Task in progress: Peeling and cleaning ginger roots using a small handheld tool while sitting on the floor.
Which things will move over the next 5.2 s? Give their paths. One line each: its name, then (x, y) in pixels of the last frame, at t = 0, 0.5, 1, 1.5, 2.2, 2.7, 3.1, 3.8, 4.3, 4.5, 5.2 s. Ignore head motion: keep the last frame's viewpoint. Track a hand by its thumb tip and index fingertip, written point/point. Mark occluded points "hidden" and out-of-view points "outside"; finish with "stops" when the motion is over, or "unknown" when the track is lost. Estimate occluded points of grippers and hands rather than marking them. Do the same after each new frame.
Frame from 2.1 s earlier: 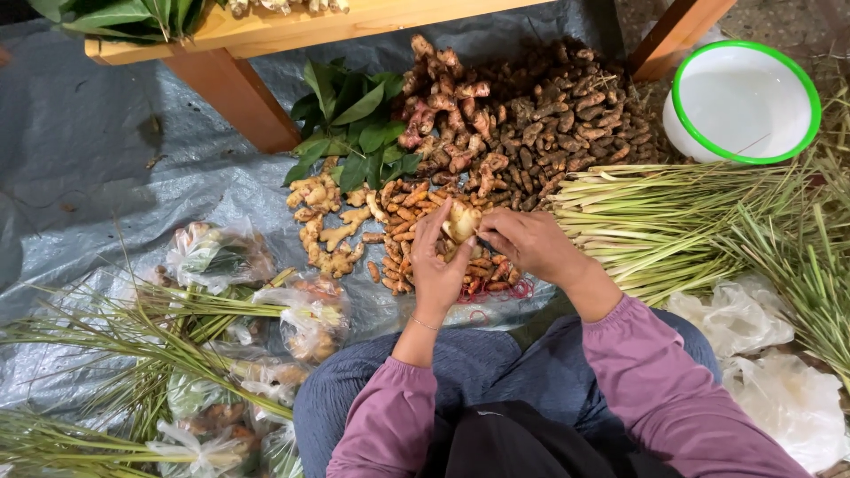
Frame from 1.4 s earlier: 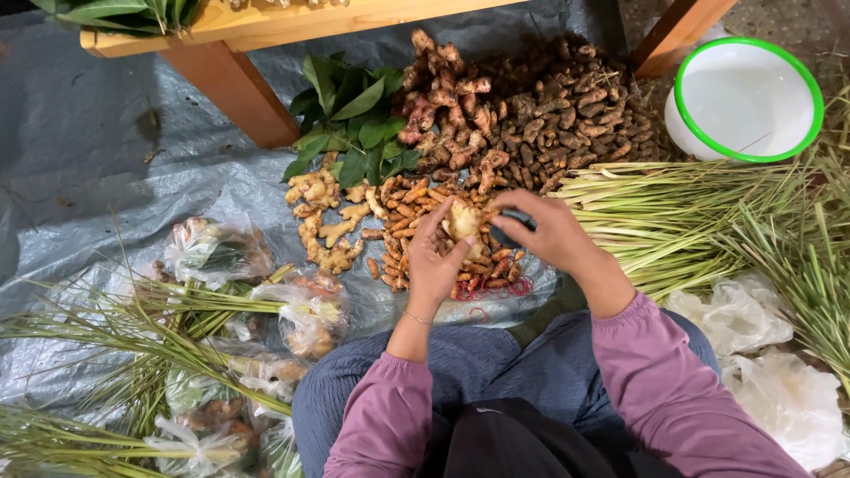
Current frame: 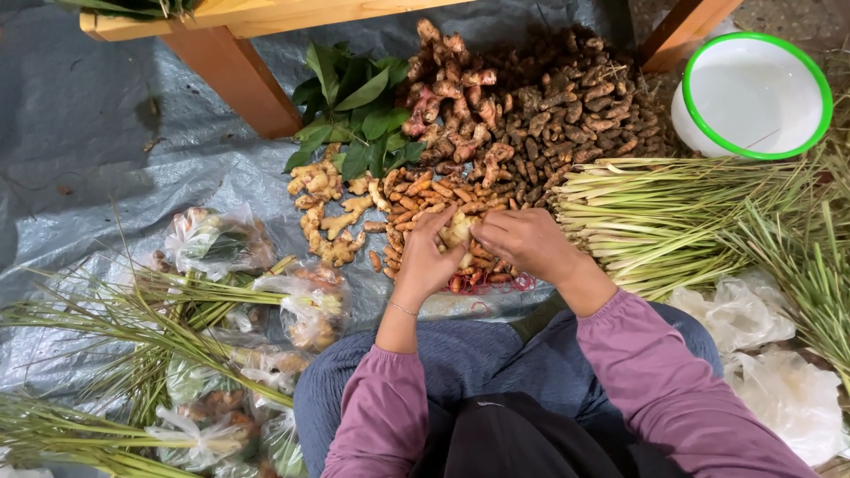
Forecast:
pale yellow ginger root: (458, 231) (462, 234) (465, 232) (462, 233) (462, 234) (442, 219) (448, 223) (440, 221) (444, 219) (431, 220) (438, 221)
small blue-grey scrubbing pad: hidden hidden (511, 220) (493, 232) (512, 204) (460, 247) (478, 233) (454, 274) (455, 244) (454, 258) (450, 268)
left hand: (462, 245)/(454, 206) (465, 254)/(466, 210) (465, 243)/(462, 202) (463, 231)/(469, 199) (453, 220)/(464, 192) (425, 209)/(433, 183) (435, 210)/(446, 187) (428, 210)/(436, 184) (426, 215)/(434, 187) (411, 212)/(418, 187) (422, 213)/(428, 185)
right hand: (475, 233)/(481, 235) (482, 221)/(485, 220) (500, 204)/(493, 199) (481, 222)/(477, 214) (498, 193)/(502, 178) (471, 257)/(448, 251) (481, 234)/(466, 220) (458, 271)/(441, 264) (473, 242)/(445, 238) (477, 254)/(447, 256) (451, 268)/(437, 256)

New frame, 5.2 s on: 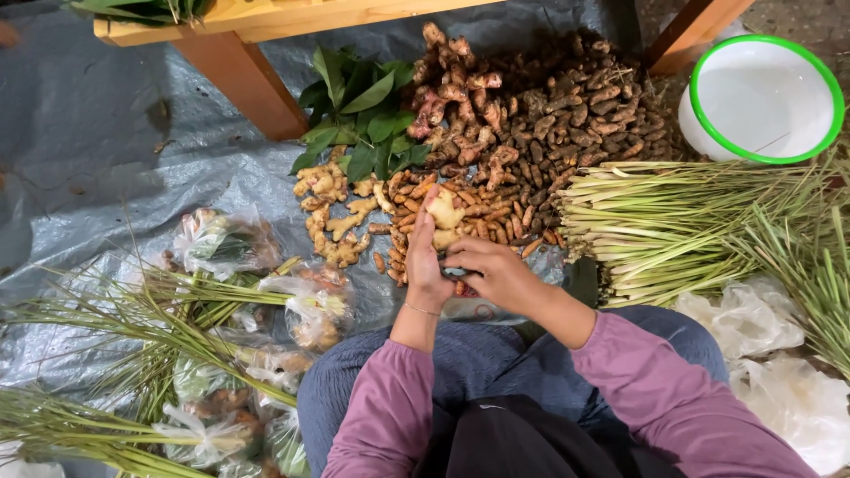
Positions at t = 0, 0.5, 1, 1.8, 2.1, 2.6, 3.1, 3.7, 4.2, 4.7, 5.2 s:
pale yellow ginger root: (444, 223) (454, 228) (460, 233) (463, 238) (445, 224) (459, 223) (436, 226) (433, 226) (435, 225) (436, 222) (446, 237)
small blue-grey scrubbing pad: (456, 270) (478, 236) (486, 234) (484, 234) (457, 265) (465, 248) (477, 249) (456, 263) (472, 231) (464, 275) (466, 242)
left hand: (427, 215)/(433, 187) (440, 215)/(451, 192) (448, 220)/(460, 194) (452, 219)/(466, 195) (425, 213)/(435, 193) (446, 217)/(455, 190) (415, 214)/(426, 190) (411, 214)/(429, 191) (413, 212)/(427, 187) (416, 210)/(418, 190) (436, 215)/(436, 212)
right hand: (457, 270)/(442, 258) (474, 236)/(463, 221) (473, 227)/(473, 214) (481, 228)/(469, 216) (470, 263)/(450, 262) (467, 249)/(451, 241) (472, 250)/(466, 247) (468, 256)/(457, 268) (475, 240)/(459, 232) (482, 272)/(458, 277) (470, 246)/(457, 239)

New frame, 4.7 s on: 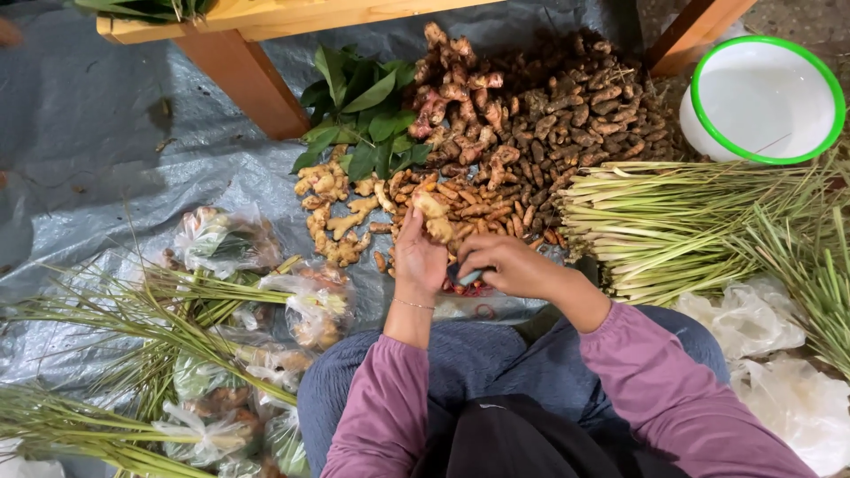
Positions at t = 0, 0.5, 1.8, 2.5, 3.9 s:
pale yellow ginger root: (437, 222) (447, 236) (448, 233) (456, 237) (470, 245)
small blue-grey scrubbing pad: (465, 275) (467, 242) (469, 279) (471, 250) (493, 218)
left hand: (418, 209)/(420, 189) (437, 214)/(437, 211) (429, 210)/(433, 204) (439, 213)/(448, 204) (452, 214)/(465, 199)
right hand: (482, 271)/(459, 277) (471, 246)/(458, 238) (479, 275)/(459, 278) (487, 245)/(465, 247) (491, 220)/(481, 207)

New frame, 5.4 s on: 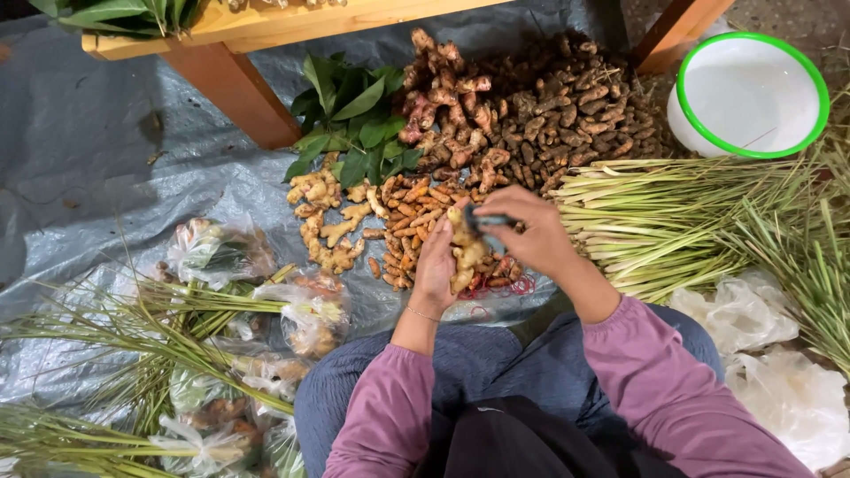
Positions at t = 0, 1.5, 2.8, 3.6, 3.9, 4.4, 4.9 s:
small blue-grey scrubbing pad: (485, 223) (472, 246) (487, 216) (487, 225) (480, 229) (486, 230) (501, 209)
left hand: (451, 220)/(466, 200) (436, 216)/(463, 199) (444, 220)/(478, 211) (449, 218)/(482, 212) (454, 220)/(480, 206) (467, 226)/(472, 213) (481, 237)/(474, 204)
right hand: (487, 225)/(474, 213) (484, 242)/(468, 240) (497, 218)/(480, 214) (487, 228)/(478, 221) (483, 227)/(472, 222) (486, 228)/(475, 221) (502, 210)/(492, 202)

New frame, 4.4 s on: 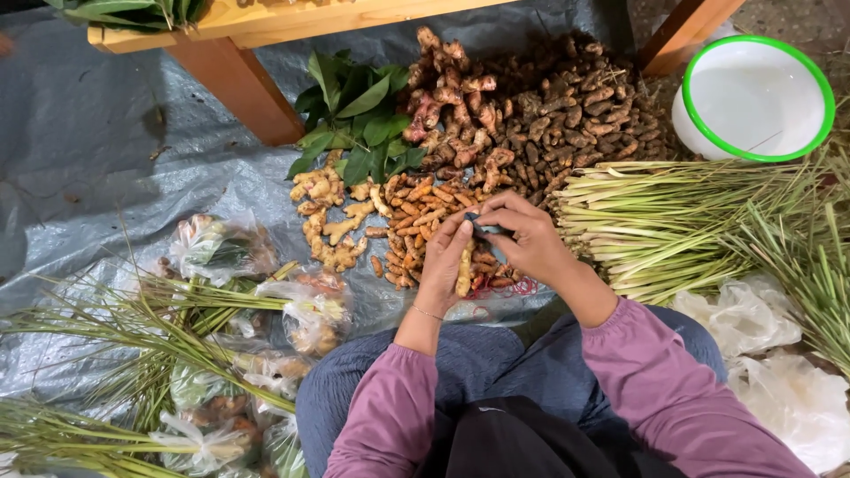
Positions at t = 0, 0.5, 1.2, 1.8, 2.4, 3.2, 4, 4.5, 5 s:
pale yellow ginger root: (465, 263) (477, 246) (471, 238) (474, 232) (474, 232) (470, 235) (459, 228) (467, 229) (468, 234)
small blue-grey scrubbing pad: (486, 230) (501, 209) (491, 222) (502, 208) (499, 209) (506, 206) (484, 225) (500, 208) (483, 225)
left hand: (467, 226)/(472, 213) (481, 237)/(474, 203) (486, 249)/(474, 210) (486, 244)/(475, 205) (483, 243)/(474, 202) (455, 223)/(458, 203) (444, 221)/(443, 198) (452, 221)/(450, 199) (453, 224)/(458, 200)
right hand: (486, 228)/(475, 221) (502, 211)/(492, 202) (495, 220)/(483, 214) (503, 209)/(494, 200) (503, 208)/(494, 198) (510, 207)/(496, 197) (494, 224)/(475, 215) (502, 212)/(490, 203) (494, 224)/(479, 216)

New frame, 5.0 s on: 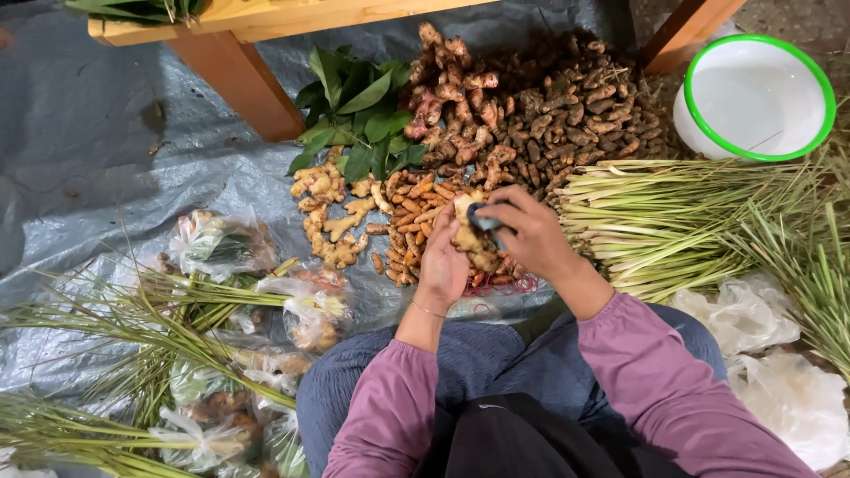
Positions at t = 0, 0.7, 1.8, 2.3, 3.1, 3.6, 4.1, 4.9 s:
pale yellow ginger root: (469, 231) (476, 232) (476, 231) (484, 226) (479, 241) (483, 234) (446, 222) (445, 220)
small blue-grey scrubbing pad: (483, 222) (497, 213) (492, 225) (508, 213) (484, 221) (507, 215) (462, 253) (466, 248)
left hand: (453, 221)/(459, 196) (490, 248)/(476, 199) (485, 238)/(473, 195) (498, 246)/(479, 196) (492, 254)/(470, 191) (493, 256)/(482, 205) (434, 219)/(446, 196) (419, 211)/(441, 192)
right hand: (495, 221)/(480, 213) (506, 207)/(490, 204) (496, 224)/(483, 219) (506, 211)/(497, 200) (502, 217)/(478, 226) (506, 216)/(494, 205) (475, 255)/(454, 251) (476, 246)/(452, 245)

